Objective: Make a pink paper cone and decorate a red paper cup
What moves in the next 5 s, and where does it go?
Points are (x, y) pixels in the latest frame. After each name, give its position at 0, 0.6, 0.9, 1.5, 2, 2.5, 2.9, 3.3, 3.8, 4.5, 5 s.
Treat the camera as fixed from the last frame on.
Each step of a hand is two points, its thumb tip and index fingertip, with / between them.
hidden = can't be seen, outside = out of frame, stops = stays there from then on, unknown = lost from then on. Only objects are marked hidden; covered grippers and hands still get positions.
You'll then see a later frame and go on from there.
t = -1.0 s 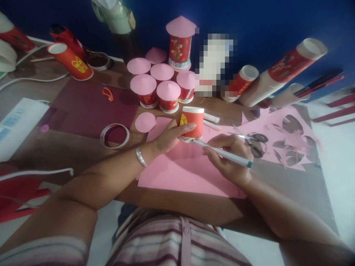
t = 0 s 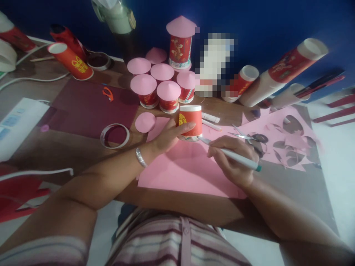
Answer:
white marker with green end: (231, 154) (226, 160) (229, 164) (226, 164) (221, 163) (219, 161) (218, 160) (222, 161) (221, 159) (226, 161) (219, 164)
right hand: (209, 146)/(208, 154) (200, 153)/(205, 154) (201, 159)/(209, 164) (204, 153)/(211, 158) (204, 152)/(206, 155) (203, 151)/(206, 154) (201, 151)/(205, 154) (204, 151)/(209, 154) (202, 150)/(207, 153) (206, 152)/(212, 154) (200, 158)/(205, 160)

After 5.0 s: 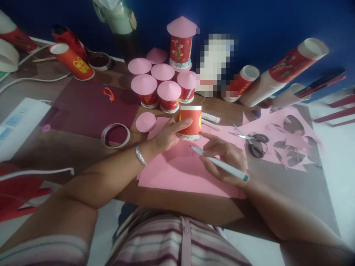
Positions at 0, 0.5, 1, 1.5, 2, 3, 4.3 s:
right hand: (201, 158)/(205, 159) (204, 152)/(210, 153) (204, 151)/(210, 153) (203, 150)/(208, 153) (201, 154)/(206, 157) (203, 150)/(209, 152) (200, 161)/(202, 164)

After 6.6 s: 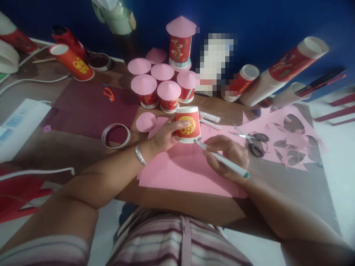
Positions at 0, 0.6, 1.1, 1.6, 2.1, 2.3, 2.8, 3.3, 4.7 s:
left hand: (190, 122)/(199, 113) (193, 123)/(199, 114) (190, 121)/(199, 113) (190, 121)/(199, 114) (190, 121)/(198, 113) (189, 122)/(198, 114) (188, 121)/(197, 114) (189, 120)/(194, 112) (197, 121)/(195, 117)

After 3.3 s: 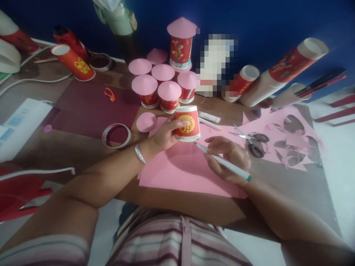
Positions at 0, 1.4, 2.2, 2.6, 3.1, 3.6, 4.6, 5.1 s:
left hand: (189, 120)/(195, 112) (197, 121)/(195, 117) (197, 121)/(195, 119) (197, 121)/(195, 118) (198, 124)/(195, 118) (198, 124)/(195, 119) (199, 124)/(195, 119) (200, 125)/(196, 122)

